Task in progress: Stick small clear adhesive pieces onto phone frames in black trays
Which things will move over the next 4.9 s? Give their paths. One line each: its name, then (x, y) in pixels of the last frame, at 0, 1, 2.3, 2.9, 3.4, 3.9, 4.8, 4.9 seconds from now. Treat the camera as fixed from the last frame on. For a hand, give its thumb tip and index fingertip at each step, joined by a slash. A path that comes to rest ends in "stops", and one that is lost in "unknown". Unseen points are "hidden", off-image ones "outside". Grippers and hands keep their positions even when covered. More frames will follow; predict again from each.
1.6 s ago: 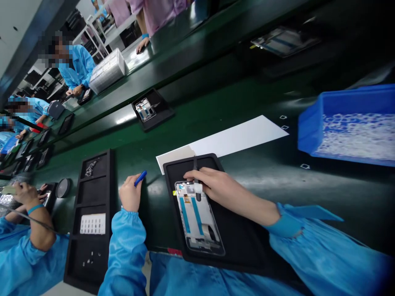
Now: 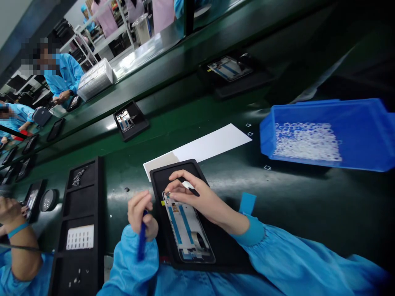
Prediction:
blue pen-shaped tool with cream tip: (143, 234) (137, 210) (141, 191) (142, 195) (160, 193) (166, 193) (147, 185) (141, 190)
black tweezers with white wrap: (188, 186) (186, 194) (195, 193) (229, 170) (192, 191) stops
black tray: (196, 218) (196, 218) (196, 218) (196, 218) (194, 209) (197, 207) stops
phone frame with blue strips: (187, 227) (189, 224) (189, 224) (189, 224) (190, 220) (194, 216) stops
left hand: (146, 216)/(153, 197) (148, 195)/(156, 210) (148, 189)/(144, 188) (157, 191)/(149, 190) (170, 192)/(169, 190) (177, 191)/(178, 188) (159, 185)/(160, 184) (155, 187)/(160, 188)
right hand: (169, 194)/(170, 182) (168, 197)/(167, 183) (180, 193)/(177, 179) (226, 167)/(215, 157) (192, 186)/(181, 183) stops

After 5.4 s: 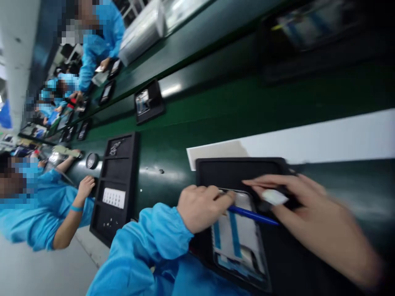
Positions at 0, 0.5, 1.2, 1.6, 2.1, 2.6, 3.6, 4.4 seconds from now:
blue pen-shaped tool with cream tip: (247, 214) (233, 189) (247, 161) (245, 164) (247, 163) (246, 164) (230, 188) (234, 192)
black tweezers with white wrap: (274, 174) (292, 153) (348, 136) (290, 131) (282, 133) (283, 131) (313, 222) (301, 222)
phone frame with blue strips: (238, 238) (237, 252) (237, 252) (237, 252) (237, 252) (237, 252) (246, 253) (247, 252)
left hand: (223, 200)/(228, 194) (216, 176)/(219, 173) (228, 163)/(240, 150) (227, 163)/(239, 153) (228, 164)/(242, 153) (227, 163)/(241, 153) (235, 197)/(226, 202) (234, 199)/(225, 204)

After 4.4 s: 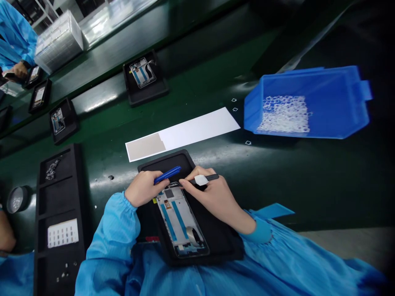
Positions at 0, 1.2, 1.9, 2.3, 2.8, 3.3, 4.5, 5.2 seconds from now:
blue pen-shaped tool with cream tip: (167, 175) (170, 183) (91, 147) (54, 130) (130, 111) (138, 277) (108, 179) (118, 183)
black tweezers with white wrap: (199, 180) (203, 185) (231, 151) (194, 155) (195, 150) (224, 134) (185, 147) (178, 188)
black tray: (186, 210) (186, 210) (111, 137) (78, 106) (69, 108) stops
phone frame with blue strips: (181, 220) (186, 224) (106, 141) (73, 107) (63, 109) stops
black tray: (145, 78) (145, 78) (145, 78) (145, 78) (133, 61) (202, 199) (185, 205) (187, 209)
phone frame with blue strips: (142, 72) (142, 72) (142, 72) (142, 72) (128, 51) (188, 167) (171, 189) (173, 191)
left hand: (168, 180)/(164, 187) (161, 186)/(163, 182) unknown
right hand: (182, 179)/(187, 186) (185, 180)/(193, 189) (205, 145)/(200, 145) (180, 153)/(175, 153) (186, 145)/(172, 142) (214, 125)/(206, 116) (175, 150)/(170, 140) (160, 183)/(154, 175)

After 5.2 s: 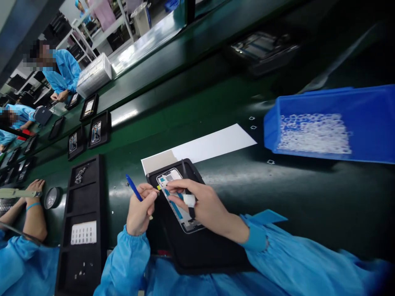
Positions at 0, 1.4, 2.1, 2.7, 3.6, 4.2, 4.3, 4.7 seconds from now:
blue pen-shaped tool with cream tip: (135, 190) (141, 203) (145, 198) (133, 201) (140, 195) (146, 199) (152, 198) (160, 192)
black tweezers with white wrap: (189, 201) (192, 190) (191, 194) (350, 117) (174, 168) (183, 178) (197, 181) (195, 184)
phone frame with blue strips: (181, 200) (184, 201) (184, 201) (184, 201) (183, 202) (196, 222) (198, 221) (200, 219)
left hand: (156, 191)/(149, 188) (153, 196)/(153, 200) (156, 195)/(151, 195) (145, 194)/(139, 195) (153, 192)/(148, 190) (159, 196)/(156, 194) (165, 196)/(164, 193) (171, 190)/(172, 187)
right hand: (172, 194)/(167, 185) (173, 195)/(170, 181) (176, 195)/(169, 177) (307, 121)/(303, 104) (181, 171)/(163, 165) (188, 182)/(174, 178) (195, 185)/(187, 184) (193, 191)/(184, 187)

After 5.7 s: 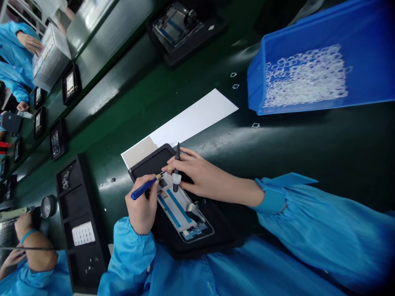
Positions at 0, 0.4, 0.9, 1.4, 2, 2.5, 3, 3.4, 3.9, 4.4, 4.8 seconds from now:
blue pen-shaped tool with cream tip: (145, 187) (144, 188) (145, 187) (147, 191) (143, 190) (145, 191) (150, 194) (157, 196) (119, 188) (174, 194) (182, 195)
black tweezers with white wrap: (177, 169) (177, 170) (177, 170) (177, 170) (179, 168) (179, 169) (179, 168) (179, 169) (178, 170) (182, 167) (191, 160)
black tray: (182, 201) (182, 202) (182, 202) (182, 201) (184, 200) (184, 201) (185, 200) (184, 201) (183, 204) (183, 204) (174, 209)
phone frame with blue strips: (182, 206) (182, 207) (182, 207) (182, 206) (183, 209) (184, 209) (184, 209) (184, 209) (180, 211) (181, 211) (185, 216)
left hand: (155, 182)/(156, 177) (154, 181)/(155, 178) (156, 181)/(156, 178) (156, 183)/(157, 181) (156, 183)/(156, 182) (157, 184)/(157, 183) (160, 186)/(161, 183) (162, 186)/(165, 183) (138, 181)/(139, 182) (156, 188)/(163, 179) (165, 188)/(165, 181)
right hand: (178, 178)/(166, 176) (178, 178)/(167, 176) (178, 178)/(168, 177) (178, 177)/(167, 176) (180, 176)/(172, 177) (181, 176)/(173, 177) (181, 176)/(172, 178) (179, 176)/(173, 177) (178, 177)/(173, 178) (179, 170)/(172, 173) (181, 162)/(175, 161)

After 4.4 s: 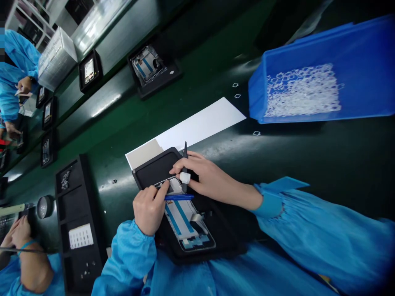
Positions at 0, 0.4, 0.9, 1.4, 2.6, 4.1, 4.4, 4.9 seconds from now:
blue pen-shaped tool with cream tip: (176, 197) (184, 198) (172, 189) (167, 160) (156, 168) (173, 173) (172, 172) (170, 249)
black tweezers with white wrap: (185, 170) (195, 164) (176, 141) (179, 128) (195, 165) (191, 174) (188, 177) (207, 169)
black tray: (187, 206) (178, 212) (178, 212) (178, 212) (178, 212) (178, 212) (178, 212) (189, 208)
left hand: (158, 190)/(166, 182) (168, 191)/(168, 184) (160, 184)/(160, 170) (159, 160)/(159, 149) (158, 171)/(161, 174) (166, 179)/(165, 177) (167, 179)/(166, 178) (166, 244)/(155, 219)
right hand: (183, 173)/(175, 176) (185, 166)/(179, 164) (175, 146)/(166, 143) (167, 126)/(164, 132) (175, 169)/(184, 173) (175, 176)/(190, 181) (173, 179)/(184, 183) (186, 167)/(189, 169)

